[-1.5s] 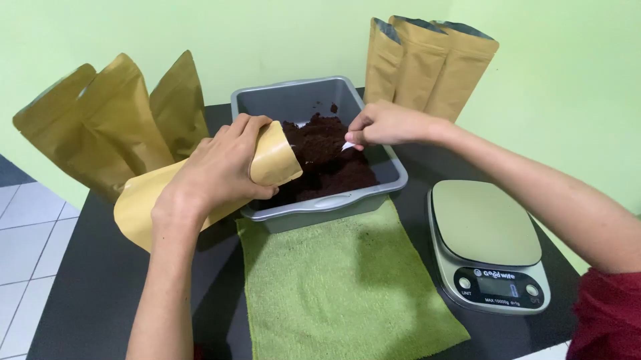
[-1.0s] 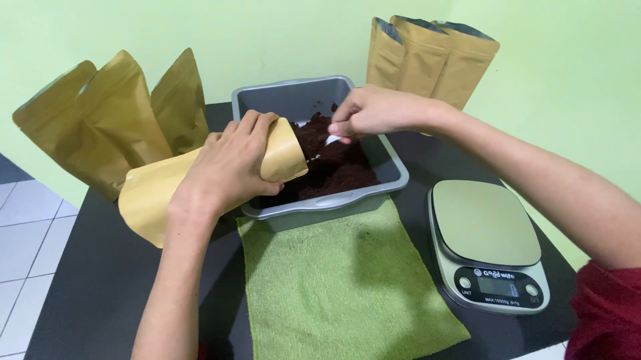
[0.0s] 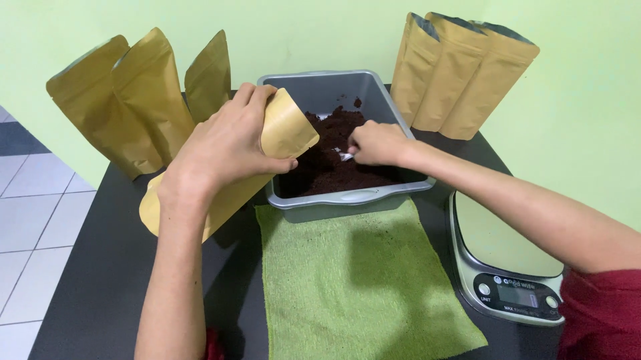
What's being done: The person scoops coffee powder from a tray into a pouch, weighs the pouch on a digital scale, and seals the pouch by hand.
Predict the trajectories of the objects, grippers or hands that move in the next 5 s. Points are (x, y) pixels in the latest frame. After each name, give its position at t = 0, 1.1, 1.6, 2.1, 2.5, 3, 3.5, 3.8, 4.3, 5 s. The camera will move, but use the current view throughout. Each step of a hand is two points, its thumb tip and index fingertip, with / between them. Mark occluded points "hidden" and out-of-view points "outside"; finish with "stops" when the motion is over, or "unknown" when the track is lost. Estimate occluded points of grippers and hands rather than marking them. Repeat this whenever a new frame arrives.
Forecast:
white plastic spoon: (346, 156) (381, 129) (351, 129) (324, 116) (359, 116) (323, 154) (350, 151) (380, 130) (329, 125) (367, 120)
left hand: (294, 166)/(274, 105) (299, 177)/(291, 111) (302, 184)/(292, 115) (301, 177)/(287, 107) (292, 173)/(271, 105) (293, 175)/(273, 106) (294, 178)/(279, 111) (293, 178)/(280, 112) (296, 179)/(283, 113) (291, 174)/(274, 108)
right hand: (357, 150)/(353, 156) (385, 120)/(393, 139) (355, 121)/(360, 137) (327, 120)/(324, 112) (370, 116)/(372, 119) (321, 151)/(326, 156) (351, 144)/(356, 156) (386, 123)/(390, 136) (330, 113)/(333, 130) (380, 120)/(383, 119)

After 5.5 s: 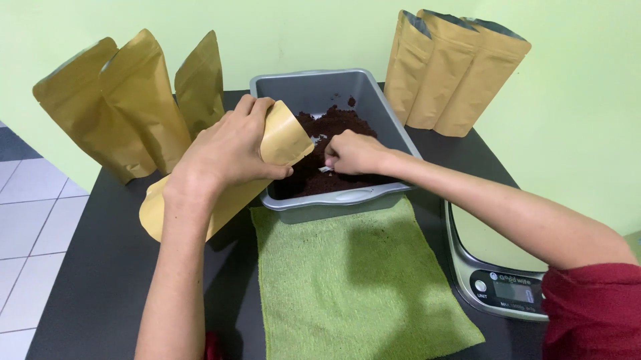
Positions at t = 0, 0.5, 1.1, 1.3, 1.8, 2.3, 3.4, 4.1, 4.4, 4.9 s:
white plastic spoon: (327, 169) (346, 150) (362, 117) (321, 130) (336, 97) (338, 131) (365, 126) (316, 116) (338, 96) (355, 153)
right hand: (325, 165)/(330, 167) (349, 144)/(352, 153) (371, 114)/(372, 126) (324, 125)/(325, 136) (346, 97)/(345, 96) (354, 133)/(354, 128) (372, 117)/(373, 129) (298, 130)/(283, 125) (352, 97)/(349, 95) (369, 158)/(368, 150)

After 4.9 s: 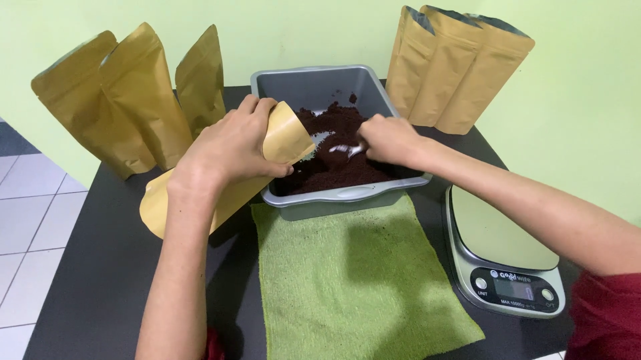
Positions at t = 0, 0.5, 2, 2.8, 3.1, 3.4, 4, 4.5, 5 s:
kraft paper pouch: (229, 175) (232, 175) (228, 176) (228, 174) (228, 175) (230, 177) (230, 176) (233, 177) (232, 140)
white plastic spoon: (356, 149) (338, 150) (338, 119) (345, 133) (363, 112) (311, 129) (315, 127) (380, 131) (412, 173)
left hand: (289, 175)/(274, 110) (292, 177)/(274, 111) (289, 177)/(271, 110) (289, 174)/(274, 110) (289, 175)/(274, 111) (289, 177)/(276, 112) (291, 177)/(273, 110) (287, 166)/(273, 105) (291, 121)/(259, 30)
right hand: (369, 155)/(369, 146) (345, 144)/(345, 149) (344, 121)/(349, 120) (350, 131)/(353, 135) (370, 105)/(378, 117) (305, 129)/(309, 136) (339, 129)/(328, 128) (412, 137)/(409, 130) (424, 165)/(413, 145)

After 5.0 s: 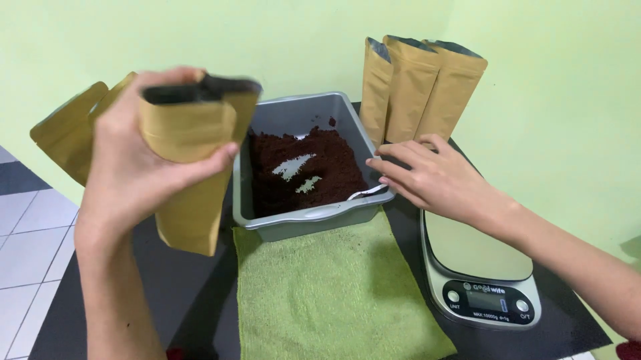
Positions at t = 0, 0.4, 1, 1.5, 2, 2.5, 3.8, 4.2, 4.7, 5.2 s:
kraft paper pouch: (195, 170) (298, 193) (341, 243) (339, 243) (349, 260) (352, 265) (514, 177) stops
white plastic spoon: (375, 189) (393, 180) stops
left hand: (233, 152)/(196, 80) (331, 184)/(260, 107) (360, 277)/(310, 204) (303, 233)/(310, 236) (323, 296)/(321, 276) (318, 298)/(320, 290) (402, 271)/(391, 268) (397, 273)/(389, 277) (397, 274)/(389, 276) (408, 254)/(413, 246)
right hand: (382, 181)/(372, 163) (430, 197)/(406, 181) (386, 185)/(339, 179) (363, 275)/(356, 255) (391, 276)/(384, 270) (392, 280)/(380, 275) (550, 253)/(541, 250) (552, 255)/(537, 259) (553, 255)/(536, 258) (549, 221)/(548, 194)

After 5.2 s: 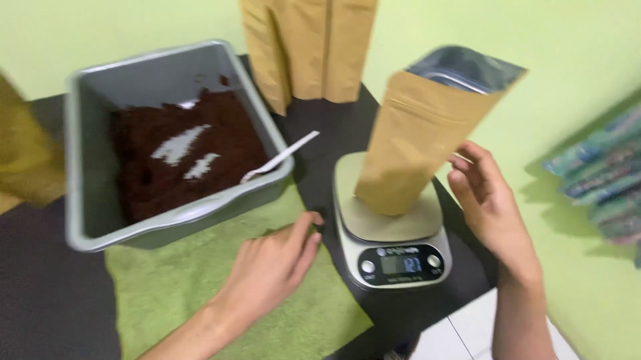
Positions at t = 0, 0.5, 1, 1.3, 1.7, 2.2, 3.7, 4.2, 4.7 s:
kraft paper pouch: (421, 135) (436, 152) (220, 246) (218, 239) (110, 218) outside (32, 188) (35, 188) (45, 185)
white plastic spoon: (280, 157) (280, 157) (280, 157) (280, 157) (243, 144) (201, 129) (195, 128) (191, 129) (177, 89)
left hand: (316, 236)/(321, 225) (268, 300)/(257, 245) (248, 313)/(105, 220) (273, 285)/(138, 194) (166, 266)/(56, 155) outside (60, 210)/(43, 123) (59, 211)/(46, 124) (67, 210)/(51, 120)
right hand: (455, 175)/(454, 144) (487, 175)/(500, 182) (282, 266)/(274, 234) (268, 158)/(258, 149) (274, 164)/(278, 150) (208, 127)/(223, 121) (210, 118)/(217, 129) (210, 118)/(218, 130) (206, 78)/(215, 88)

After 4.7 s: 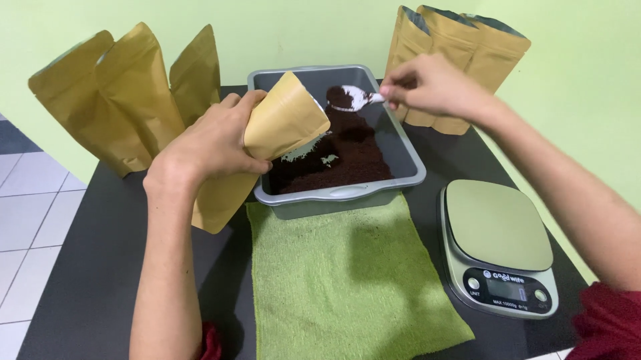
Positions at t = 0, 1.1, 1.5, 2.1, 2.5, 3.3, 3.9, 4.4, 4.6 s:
kraft paper pouch: (249, 151) (251, 153) (253, 153) (254, 155) (255, 155) (259, 113) (376, 232) (365, 219) (376, 237)
white plastic spoon: (373, 98) (356, 130) (351, 135) (368, 84) (332, 91) (422, 169) stops
left hand: (264, 173)/(269, 105) (270, 175)/(270, 109) (272, 176)/(269, 107) (272, 176)/(270, 108) (273, 175)/(270, 107) (318, 152)/(251, 55) (413, 273)/(328, 169) (324, 231)/(325, 227) (330, 254)/(332, 244)
right hand: (380, 94)/(380, 103) (374, 133)/(371, 130) (363, 129)/(360, 135) (377, 76)/(390, 100) (343, 93)/(345, 86) (398, 138)/(367, 134) (431, 185)/(411, 162) (411, 259)/(407, 255) (419, 263)/(412, 250)

